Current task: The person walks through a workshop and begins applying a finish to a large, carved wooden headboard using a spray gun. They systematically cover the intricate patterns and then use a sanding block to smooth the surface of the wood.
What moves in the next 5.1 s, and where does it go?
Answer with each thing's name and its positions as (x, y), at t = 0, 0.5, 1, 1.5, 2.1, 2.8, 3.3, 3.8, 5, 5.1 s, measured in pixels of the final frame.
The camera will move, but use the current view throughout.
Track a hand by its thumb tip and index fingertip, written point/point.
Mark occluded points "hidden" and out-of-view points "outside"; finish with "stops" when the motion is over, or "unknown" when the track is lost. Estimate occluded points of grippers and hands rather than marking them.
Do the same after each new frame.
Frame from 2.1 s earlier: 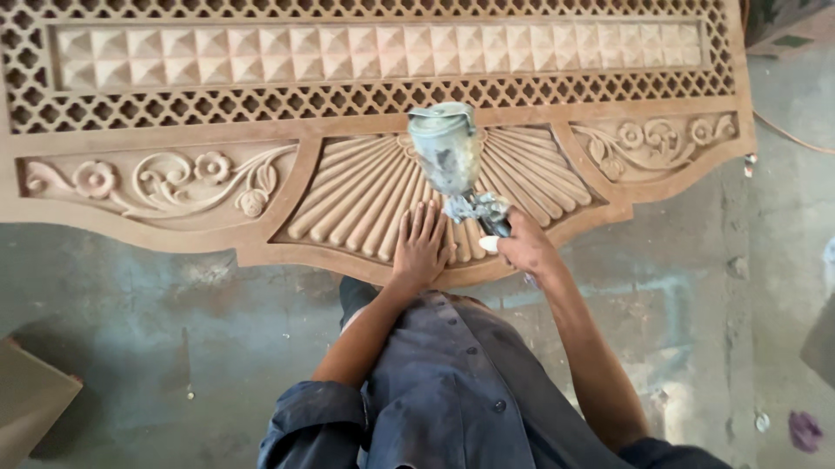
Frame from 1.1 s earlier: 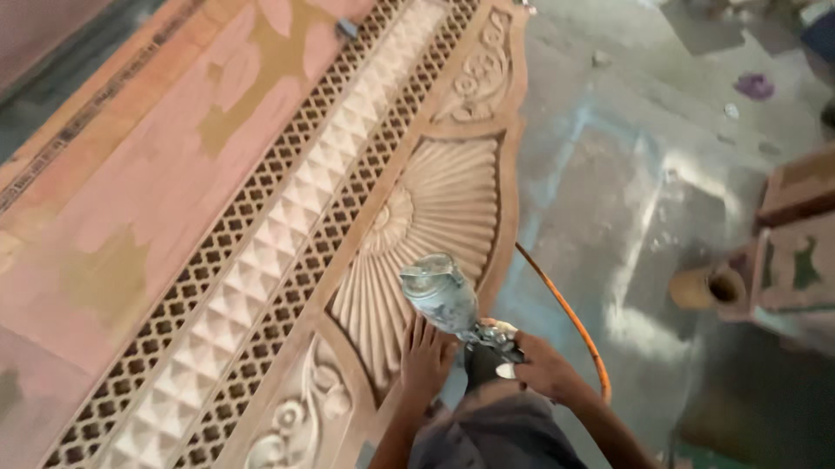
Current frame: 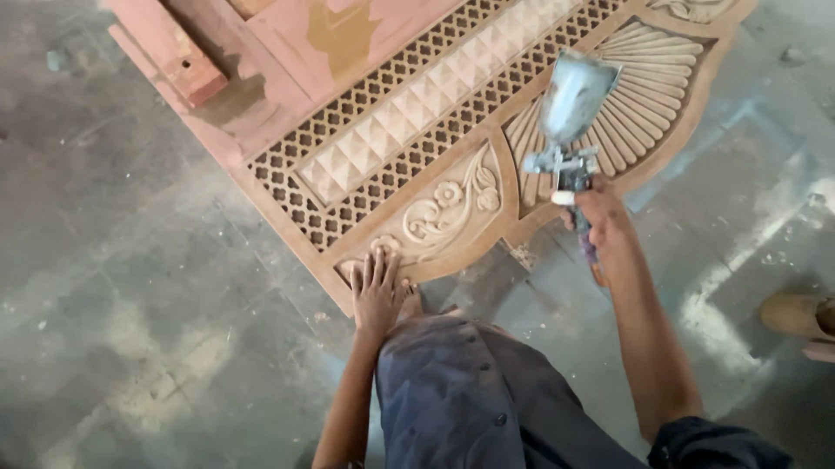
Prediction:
pale blue spray gun with orange hose: (565, 137) (515, 120) (456, 148) (433, 174) (488, 174) (420, 221) (360, 249) (345, 279) (362, 220) (372, 210)
left hand: (407, 281)/(394, 253) (395, 280)/(381, 251) (393, 272)/(378, 248) (439, 261)/(422, 234) (449, 279)/(440, 250) (396, 292)/(379, 273) (375, 305)/(350, 286) (380, 298)/(366, 284) (388, 274)/(353, 257) (390, 275)/(356, 256)
right hand: (565, 199)/(566, 185) (515, 175)/(520, 166) (479, 188)/(477, 183) (470, 210)/(472, 201) (527, 215)/(530, 203) (464, 253)/(465, 247) (414, 275)/(415, 266) (406, 285)/(394, 282) (413, 246)/(414, 231) (423, 236)/(423, 224)

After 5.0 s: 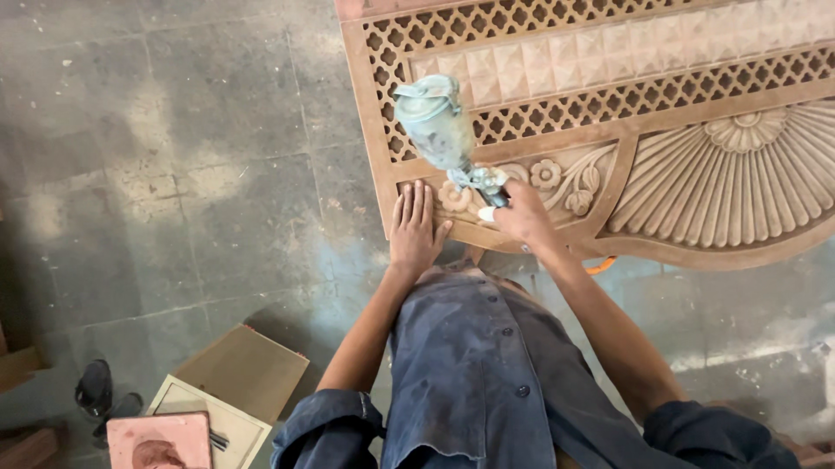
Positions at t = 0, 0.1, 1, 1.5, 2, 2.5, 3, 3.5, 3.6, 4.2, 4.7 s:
pale blue spray gun with orange hose: (454, 154) (469, 150) (392, 138) (483, 32) (458, 48) (452, 56) (496, 42) (525, 36) (535, 44) (568, 29) (623, 22)
left hand: (450, 222)/(425, 187) (451, 224)/(429, 187) (415, 173)/(402, 151) (418, 117)/(395, 87) (463, 95)/(449, 66) (452, 94)/(446, 71) (428, 112)/(424, 75) (487, 116)/(479, 82) (488, 116)/(481, 82) (537, 109)/(511, 78) (585, 100)/(573, 62)
right hand: (489, 209)/(497, 194) (503, 205)/(509, 192) (452, 192)/(446, 172) (492, 105)/(494, 91) (493, 113)/(498, 92) (492, 115)/(494, 105) (522, 108)/(518, 90) (551, 105)/(550, 95) (560, 108)/(559, 96) (592, 95)/(593, 86) (633, 87)/(640, 79)

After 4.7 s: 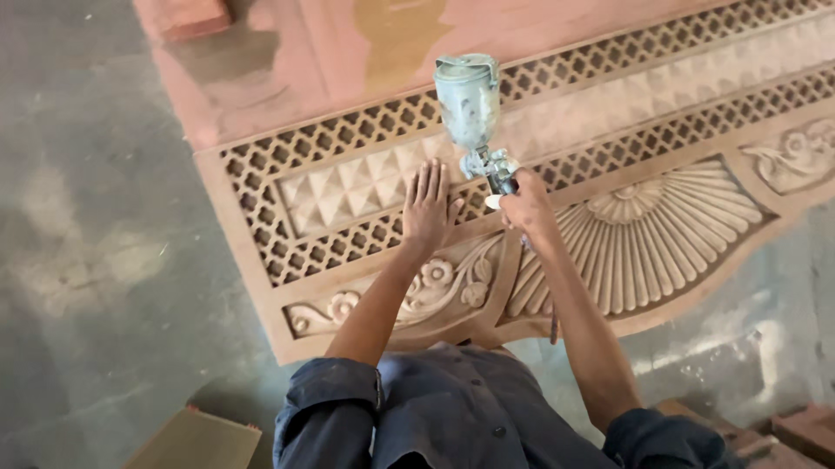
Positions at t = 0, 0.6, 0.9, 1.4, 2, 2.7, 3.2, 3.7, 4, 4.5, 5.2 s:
pale blue spray gun with orange hose: (476, 135) (645, 94) (670, 80) (509, 163) (735, 41) outside (775, 39) (644, 113) (588, 139) (323, 205) (431, 185)
left hand: (461, 200)/(443, 164) (488, 187)/(473, 152) (489, 186)/(475, 151) (476, 192)/(463, 181) (651, 156)/(643, 126) (706, 120)/(694, 94) (698, 126)/(684, 100) (616, 181)/(607, 153) (525, 235)/(507, 212) (470, 250)/(444, 236) (485, 238)/(458, 222)
right hand: (495, 198)/(502, 188) (642, 150)/(657, 126) (675, 143)/(683, 124) (572, 195)/(556, 163) (743, 100)/(749, 77) outside (787, 93)/(779, 83) (674, 159)/(672, 151) (619, 189)/(622, 178) (384, 228)/(379, 216) (498, 205)/(492, 197)

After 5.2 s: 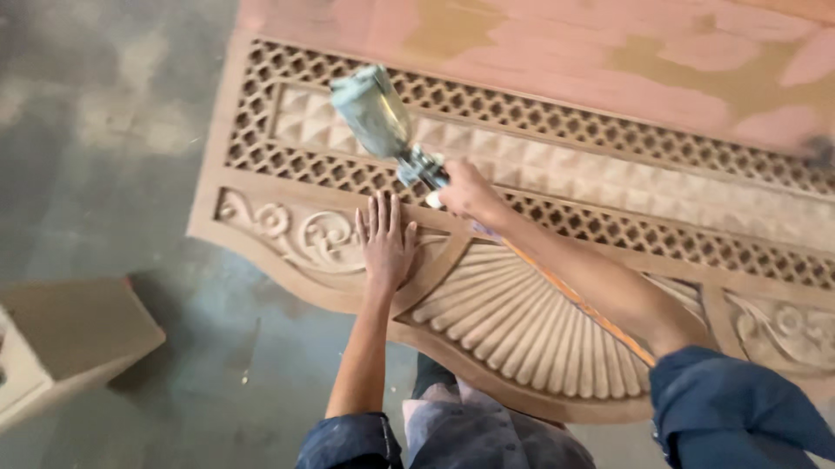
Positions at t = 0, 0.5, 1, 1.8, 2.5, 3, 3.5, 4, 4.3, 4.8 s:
pale blue spray gun with orange hose: (391, 141) (682, 222) outside (753, 272) (398, 246) (315, 231) (384, 250) (471, 308) (557, 365) (655, 409)
left hand: (420, 223)/(403, 194) (639, 269)/(629, 235) (730, 296)/(734, 265) (675, 324)/(685, 296) (444, 329)/(428, 304) (445, 329)/(431, 304) (446, 331)/(430, 299) (481, 345)/(457, 315) (548, 398)/(531, 364) (600, 452)/(599, 412)
right hand: (443, 193)/(443, 186) (690, 282)/(700, 273) outside (742, 335)/(747, 326) (423, 309)/(429, 298) (344, 285)/(348, 253) (414, 304)/(420, 294) (506, 367)/(510, 353) (587, 425)/(588, 411) outside/(666, 463)

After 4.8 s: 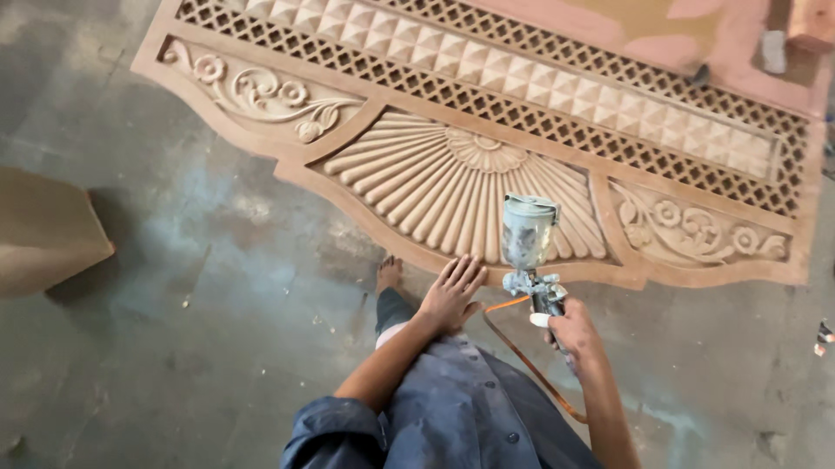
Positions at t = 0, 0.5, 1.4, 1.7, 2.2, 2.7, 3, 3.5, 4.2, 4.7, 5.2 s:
pale blue spray gun with orange hose: (530, 258) (562, 199) (394, 104) (355, 81) (305, 82) (485, 75) (500, 95) (636, 141) (728, 335) outside outside
left hand: (482, 305)/(482, 265) (466, 295)/(464, 261) (378, 230)/(359, 201) (355, 197)/(334, 170) (357, 199)/(337, 172) (359, 200)/(338, 172) (362, 196)/(342, 172) (454, 252)/(454, 251) (677, 335)/(690, 306) (805, 297)/(811, 280) outside
right hand: (533, 317)/(537, 310) (537, 255)/(533, 250) (394, 154)/(391, 158) (350, 128)/(347, 134) (310, 132)/(312, 134) (456, 85)/(448, 88) (472, 103)/(467, 102) (585, 163)/(581, 162) (705, 391)/(719, 386) outside outside

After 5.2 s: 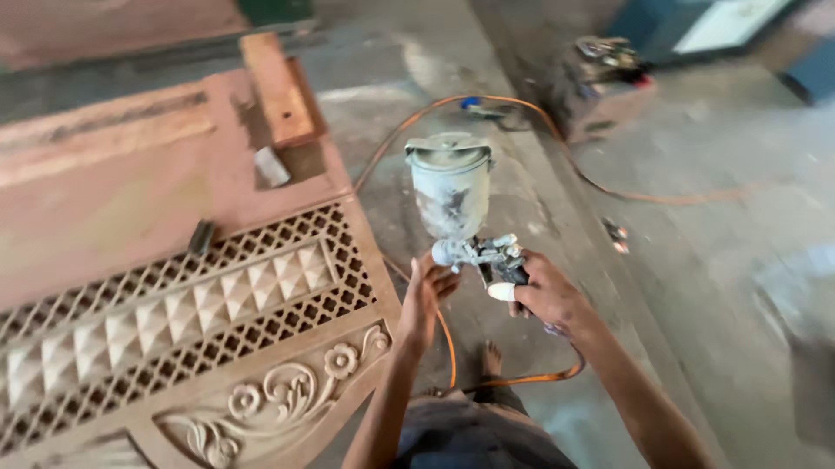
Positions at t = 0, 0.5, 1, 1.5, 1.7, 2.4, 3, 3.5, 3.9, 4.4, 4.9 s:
pale blue spray gun with orange hose: (459, 224) (494, 6) (247, 130) (110, 129) (85, 148) (251, 165) (291, 167) (308, 158) (320, 197) (188, 264) (230, 222)
left hand: (420, 265)/(446, 257) (412, 91)/(414, 72) (255, 237)/(218, 246) (240, 237)/(206, 248) (242, 238)/(208, 248) (247, 242)/(214, 249) (327, 184)/(298, 182) (324, 191)/(292, 187) (338, 206)/(307, 205) (230, 242)/(211, 258) (252, 238)/(241, 245)
right hand: (496, 291)/(495, 275) (516, 122)/(482, 105) (329, 144)/(313, 143) (196, 147)/(182, 149) (174, 164)/(161, 166) (299, 137)/(274, 131) (341, 126)/(296, 133) (352, 119)/(311, 123) (343, 148)/(307, 162) (225, 200)/(212, 218) (259, 167)/(264, 185)

